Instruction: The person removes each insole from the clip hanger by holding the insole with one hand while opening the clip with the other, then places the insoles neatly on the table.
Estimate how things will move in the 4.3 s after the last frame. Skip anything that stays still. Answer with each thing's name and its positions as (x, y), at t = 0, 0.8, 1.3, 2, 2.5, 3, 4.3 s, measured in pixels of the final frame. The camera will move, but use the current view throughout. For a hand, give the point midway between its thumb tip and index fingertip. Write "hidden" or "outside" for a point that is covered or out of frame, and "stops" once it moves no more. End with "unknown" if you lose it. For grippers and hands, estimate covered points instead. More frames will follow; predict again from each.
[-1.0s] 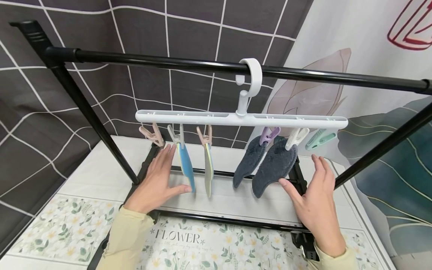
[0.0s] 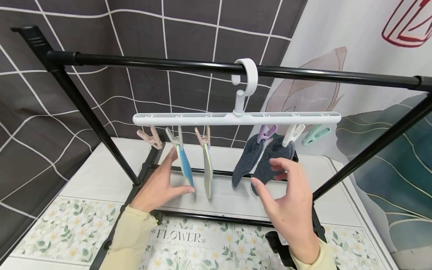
yellow and blue insole: (185, 166) (185, 166) (183, 158) (178, 156) (181, 157) (179, 160) hidden
right hand: (266, 169) (216, 158) (186, 150) (174, 138) (172, 141) stops

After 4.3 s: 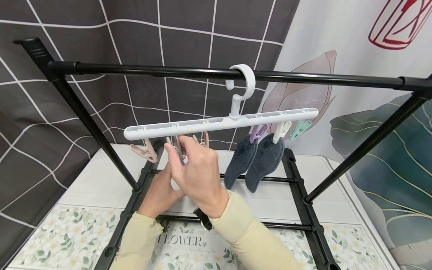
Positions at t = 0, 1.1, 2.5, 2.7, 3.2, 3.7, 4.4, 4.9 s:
yellow and blue insole: hidden hidden (177, 183) (176, 184) (178, 190) (181, 204) (187, 226) (187, 233)
white clip hanger: (234, 121) (238, 121) (242, 121) stops
left hand: (186, 171) (189, 177) (179, 182) (177, 183) (173, 189) (173, 204) (175, 227) (175, 235)

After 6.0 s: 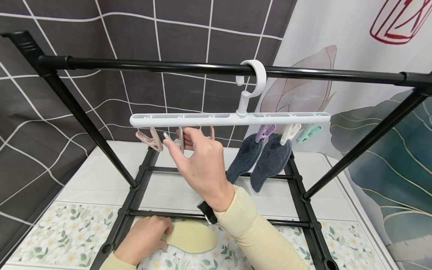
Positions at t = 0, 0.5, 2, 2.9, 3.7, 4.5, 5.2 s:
pale gray clip: (175, 139) (175, 138) (178, 130) stops
pink clip: (211, 133) (211, 133) (211, 133) (203, 126) (201, 127) (202, 129) (202, 131)
left hand: (169, 246) (171, 242) (190, 180) (208, 169) (215, 177) stops
right hand: (173, 139) (174, 139) (211, 134) (202, 126) (201, 126) (200, 129) (201, 130)

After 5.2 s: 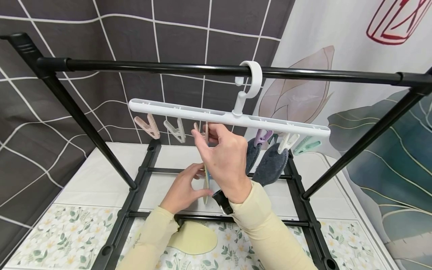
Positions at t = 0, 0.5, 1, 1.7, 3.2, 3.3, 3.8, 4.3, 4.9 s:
yellow and blue insole: (206, 176) (206, 176) (206, 177) (205, 178) (203, 183) (202, 183) (198, 186) (194, 190) (191, 203)
left hand: (214, 179) (214, 179) (214, 180) (212, 181) (201, 190) (200, 191) (193, 192) (185, 197) (177, 208)

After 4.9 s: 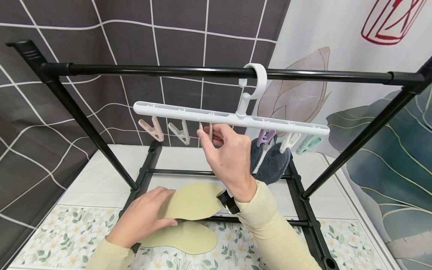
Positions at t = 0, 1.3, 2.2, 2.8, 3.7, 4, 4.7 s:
yellow and blue insole: (191, 202) (187, 241) (183, 257) (178, 261) (176, 260) (177, 260) hidden
left hand: (178, 208) (171, 243) (170, 263) (168, 267) stops

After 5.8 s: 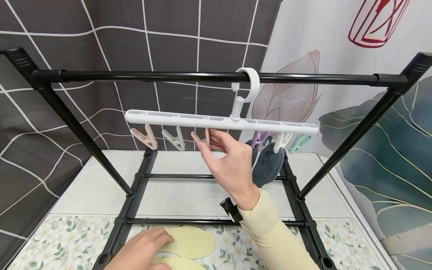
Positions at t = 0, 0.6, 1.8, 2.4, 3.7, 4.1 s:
dark gray fleece insole: (254, 154) (254, 154) (254, 154) (254, 154) (242, 163) (242, 163)
left hand: (176, 258) (187, 244) (213, 193) (218, 171) (242, 171) (244, 172)
right hand: (205, 137) (215, 143) (263, 138) (264, 140) (260, 133) (260, 132)

